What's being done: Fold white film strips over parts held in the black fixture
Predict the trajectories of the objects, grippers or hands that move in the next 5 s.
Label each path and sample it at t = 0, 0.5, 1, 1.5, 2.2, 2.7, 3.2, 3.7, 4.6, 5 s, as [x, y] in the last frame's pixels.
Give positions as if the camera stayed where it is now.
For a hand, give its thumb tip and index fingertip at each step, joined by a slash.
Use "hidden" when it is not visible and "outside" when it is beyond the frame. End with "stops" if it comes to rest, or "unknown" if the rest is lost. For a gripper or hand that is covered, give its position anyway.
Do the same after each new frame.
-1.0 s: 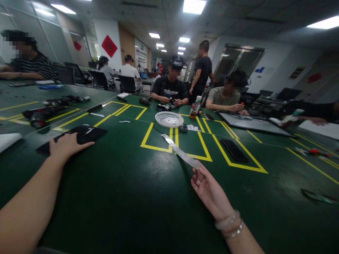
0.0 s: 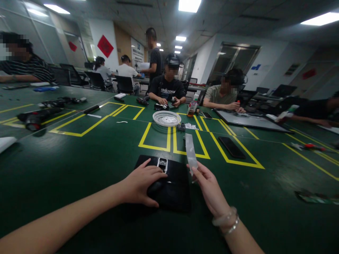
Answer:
black plastic fixture base: [162, 182] [161, 183] [161, 183] [161, 183] [161, 183] [160, 181] [161, 182] [147, 165] [60, 144] [61, 144]
white film strip: [191, 153] [167, 162] [158, 152] [162, 153] [150, 177] [149, 182] [145, 182] [134, 168] [53, 159] [65, 152]
left hand: [156, 207]/[168, 176] [149, 150]/[153, 150] [140, 146]/[141, 141] [139, 144]/[141, 142] [117, 159]/[119, 161] [133, 198]/[147, 174] [150, 213]/[161, 181] [145, 181]/[152, 157] [87, 142]/[79, 150] [94, 144]/[97, 145]
right hand: [191, 166]/[190, 161] [188, 176]/[184, 174] [190, 171]/[188, 169] [196, 171]/[192, 167] [185, 188]/[175, 187] [176, 200]/[171, 193] [172, 197]/[168, 192] [178, 188]/[170, 181] [178, 188]/[170, 183] [178, 189]/[169, 184]

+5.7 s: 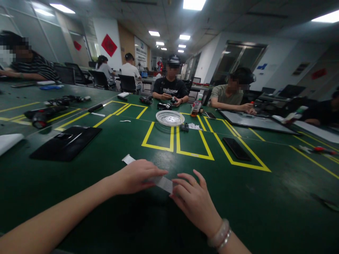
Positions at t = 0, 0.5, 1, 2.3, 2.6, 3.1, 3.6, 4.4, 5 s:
black plastic fixture base: [67, 143] [68, 142] [91, 137] [165, 179] [165, 179] [164, 179] [121, 131] [74, 141] [75, 141]
white film strip: [150, 176] [190, 143] [200, 146] [149, 181] [149, 181] [150, 182] [113, 141] [77, 149] [142, 159]
left hand: [150, 183]/[166, 173] [100, 138]/[87, 135] [104, 139]/[92, 130] [159, 195]/[163, 187] [160, 199]/[162, 189] [158, 200]/[169, 170] [126, 141]/[117, 129] [99, 136]/[83, 138] [140, 162]/[147, 152]
right hand: [173, 193]/[174, 193] [202, 165]/[202, 160] [208, 162]/[206, 159] [179, 194]/[170, 188] [177, 195]/[169, 189] [185, 185]/[176, 175] [191, 179]/[185, 174] [189, 180]/[183, 175] [180, 192]/[177, 189]

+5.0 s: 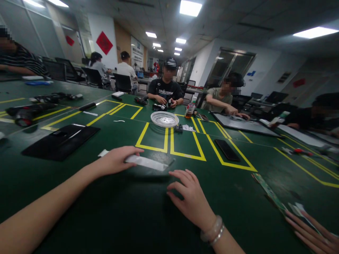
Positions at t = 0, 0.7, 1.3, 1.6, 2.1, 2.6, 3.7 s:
black plastic fixture base: [63, 141] [62, 141] [76, 139] [140, 151] [159, 185] [157, 183] [159, 182]
white film strip: [136, 159] [196, 151] [201, 155] [201, 155] [195, 153] [142, 184] [140, 185]
left hand: [133, 163]/[141, 153] [91, 139]/[75, 137] [96, 139]/[80, 132] [135, 164]/[137, 144] [150, 207]/[163, 176] [153, 196]/[156, 190] [150, 208]/[162, 177]
right hand: [172, 192]/[169, 189] [201, 163]/[199, 158] [201, 164]/[198, 162] [201, 164]/[199, 161] [196, 165]/[194, 158] [175, 198]/[165, 192] [170, 201]/[164, 196]

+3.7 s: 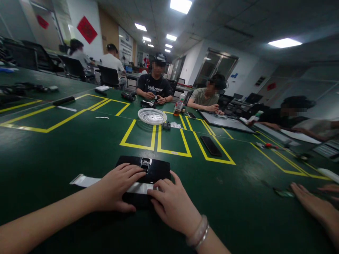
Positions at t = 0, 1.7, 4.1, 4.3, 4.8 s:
black plastic fixture base: [143, 181] [32, 141] [78, 132] [134, 161] [144, 179]
white film strip: [122, 186] [62, 145] [188, 152] [189, 150] [142, 154]
left hand: [133, 208]/[146, 175] [83, 141]/[81, 136] [88, 140]/[76, 126] [129, 180]/[136, 153] [143, 208]/[147, 186]
right hand: [154, 200]/[147, 195] [164, 181]/[157, 171] [190, 160]/[187, 156] [191, 158]/[190, 155] [160, 184]/[158, 175]

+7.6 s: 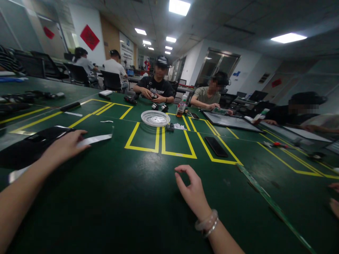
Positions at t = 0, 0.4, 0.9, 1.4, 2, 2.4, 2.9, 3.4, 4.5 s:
black plastic fixture base: [36, 146] [36, 146] [38, 146] [91, 164] [151, 186] [149, 183] [149, 183] [149, 184] [32, 146]
white film strip: [66, 150] [132, 184] [190, 148] [200, 159] [203, 143] [134, 187] [132, 188] [135, 189] [22, 164]
left hand: [90, 144]/[88, 135] [132, 189]/[146, 177] [75, 142]/[58, 142] unknown
right hand: [177, 174]/[175, 172] [158, 200]/[157, 193] [194, 160]/[191, 158] [196, 162]/[195, 160] [189, 164]/[189, 156] [164, 198]/[159, 183] [158, 205]/[157, 197] [176, 178]/[171, 173] [181, 174]/[176, 170]

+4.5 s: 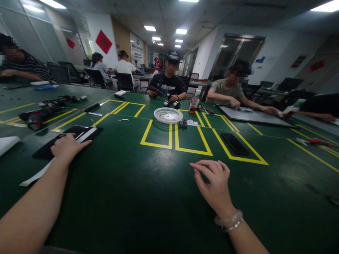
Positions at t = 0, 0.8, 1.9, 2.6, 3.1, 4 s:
black plastic fixture base: [69, 142] [70, 143] [69, 143] [162, 171] [160, 176] [160, 174]
white film strip: [63, 156] [140, 158] [215, 155] [217, 145] [152, 157] [146, 176]
left hand: [90, 140]/[81, 145] [140, 161]/[146, 150] [91, 144]/[87, 149] [154, 191]/[164, 163] [160, 206]/[164, 195] [159, 196]/[163, 176]
right hand: [197, 170]/[192, 166] [181, 184]/[179, 173] [213, 157]/[211, 161] [211, 158]/[209, 153] [182, 182]/[177, 167] [174, 192]/[169, 180]

